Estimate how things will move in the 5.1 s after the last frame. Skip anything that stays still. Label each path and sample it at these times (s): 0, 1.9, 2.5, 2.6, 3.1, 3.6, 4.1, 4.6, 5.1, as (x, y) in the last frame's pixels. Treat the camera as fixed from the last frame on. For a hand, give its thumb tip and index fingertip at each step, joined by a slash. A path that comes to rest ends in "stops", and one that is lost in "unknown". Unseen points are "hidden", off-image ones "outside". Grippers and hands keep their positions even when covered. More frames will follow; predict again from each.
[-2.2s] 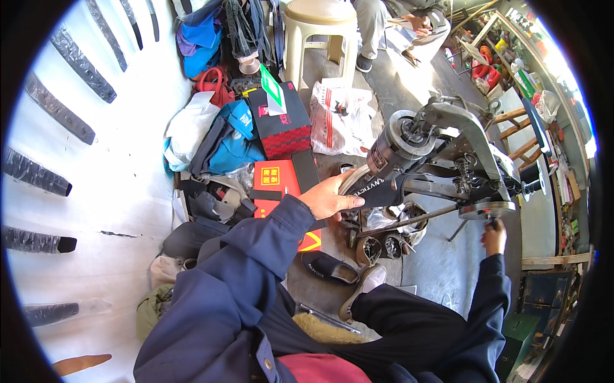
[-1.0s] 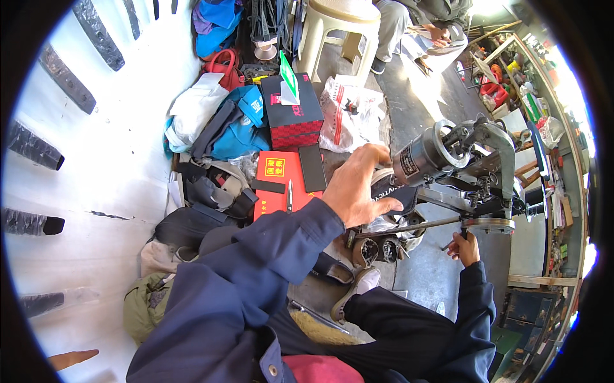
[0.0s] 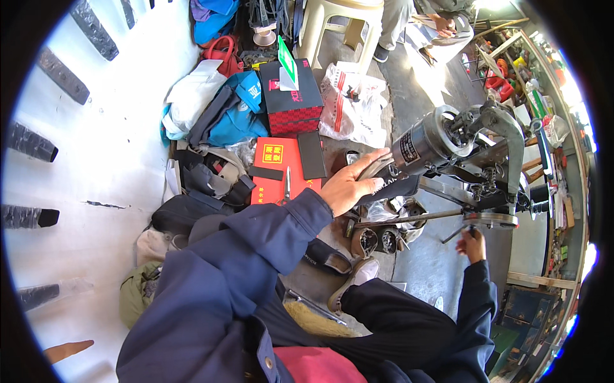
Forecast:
left hand: (380, 185)/(388, 152) (380, 179)/(390, 152) (374, 180)/(387, 154) (372, 175)/(386, 154) (392, 179)/(389, 160) stops
right hand: (467, 230)/(466, 235) (504, 231)/(502, 231) (495, 227)/(492, 230) (502, 228)/(500, 229) (454, 230)/(455, 231) (454, 227)/(454, 232) (502, 231)/(500, 231) (468, 228)/(466, 232) (471, 231)/(470, 230)

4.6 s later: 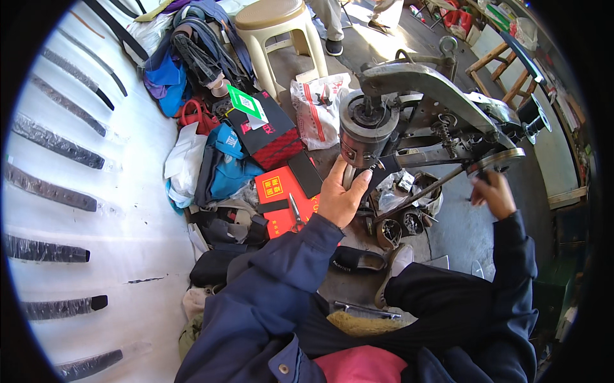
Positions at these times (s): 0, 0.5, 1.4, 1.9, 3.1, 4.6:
right hand: (479, 180)/(479, 185) (487, 180)/(486, 179) (472, 183)/(473, 188) (508, 168)/(508, 170) (511, 164)/(510, 169) (515, 164)/(514, 167)

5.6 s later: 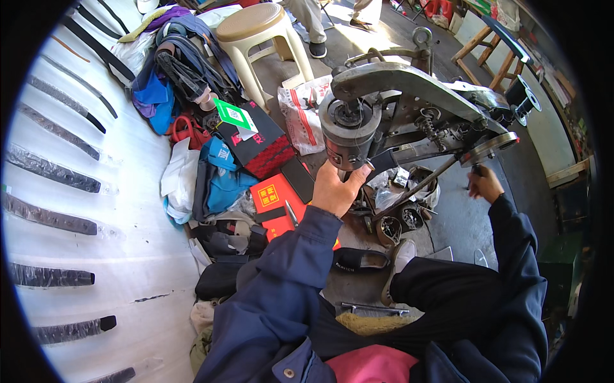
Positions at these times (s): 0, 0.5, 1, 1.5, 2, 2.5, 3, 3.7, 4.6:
left hand: (366, 169)/(360, 160) (370, 172)/(364, 159) (370, 172)/(355, 145) (370, 173)/(333, 129) (369, 171)/(362, 162) (370, 170)/(360, 179) (368, 173)/(361, 162) (370, 173)/(365, 165) (375, 174)/(368, 165)
right hand: (473, 172)/(474, 174) (509, 148)/(508, 149) (471, 173)/(472, 172) (461, 174)/(464, 177) (472, 168)/(472, 170) (502, 156)/(501, 155) (496, 154)/(496, 158) (485, 162)/(485, 163) (509, 147)/(509, 151)

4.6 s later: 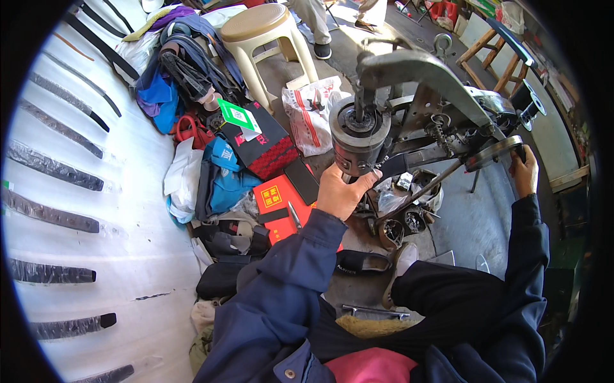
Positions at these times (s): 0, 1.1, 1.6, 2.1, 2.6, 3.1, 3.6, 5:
black cloth shoe with white lettering: (386, 169) (382, 169) (373, 172) (376, 170) (382, 167) (381, 168) (376, 178) (373, 181)
left hand: (378, 177)/(371, 168) (376, 181)/(367, 168) (346, 170)/(336, 146) (349, 193)/(341, 180) (371, 176)/(368, 159) (372, 178)/(364, 156) (372, 176)/(364, 154) (367, 188)/(359, 145)
right hand: (513, 151)/(513, 155) (470, 180)/(472, 179) (463, 180)/(466, 182) (462, 179)/(465, 180) (464, 179)/(467, 181) (478, 171)/(479, 174) (488, 172)/(490, 173) (483, 174)/(486, 176)

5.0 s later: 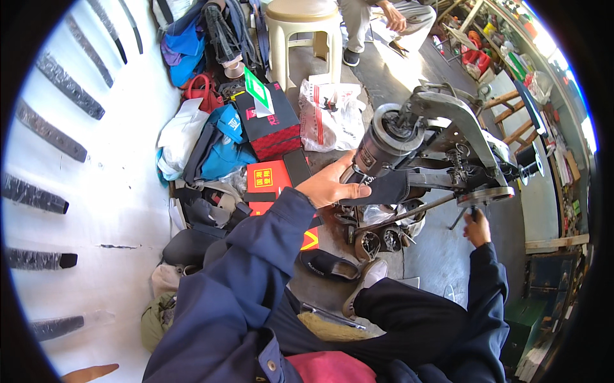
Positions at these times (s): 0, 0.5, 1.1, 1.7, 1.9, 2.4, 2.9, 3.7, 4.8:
left hand: (371, 192)/(370, 152) (368, 198)/(373, 134) (374, 187)/(369, 163) (374, 190)/(370, 160) (374, 190)/(368, 159) (373, 195)/(364, 155) (385, 192)/(363, 139) (371, 190)/(371, 165) (371, 193)/(370, 164)
right hand: (469, 214)/(471, 217) (452, 213)/(453, 218) (456, 212)/(457, 215) (474, 212)/(475, 216) (467, 210)/(468, 215) (477, 211)/(478, 214) (457, 212)/(458, 219) (489, 208)/(489, 212) (499, 201)/(498, 203)

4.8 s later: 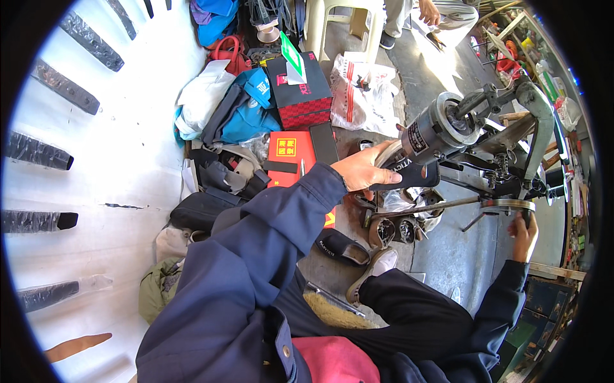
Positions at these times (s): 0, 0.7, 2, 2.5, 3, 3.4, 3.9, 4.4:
left hand: (404, 179)/(404, 150) (402, 180)/(403, 150) (396, 181)/(400, 149) (392, 181)/(398, 146) (393, 183)/(398, 149) (391, 183)/(399, 146) (406, 184)/(401, 114) (401, 176)/(394, 139)
right hand: (517, 214)/(516, 216) (517, 213)/(516, 217) (514, 212)/(511, 216) (479, 217)/(479, 222) (493, 218)/(493, 221) (523, 214)/(521, 215) (476, 215)/(476, 221) (476, 214)/(475, 222)

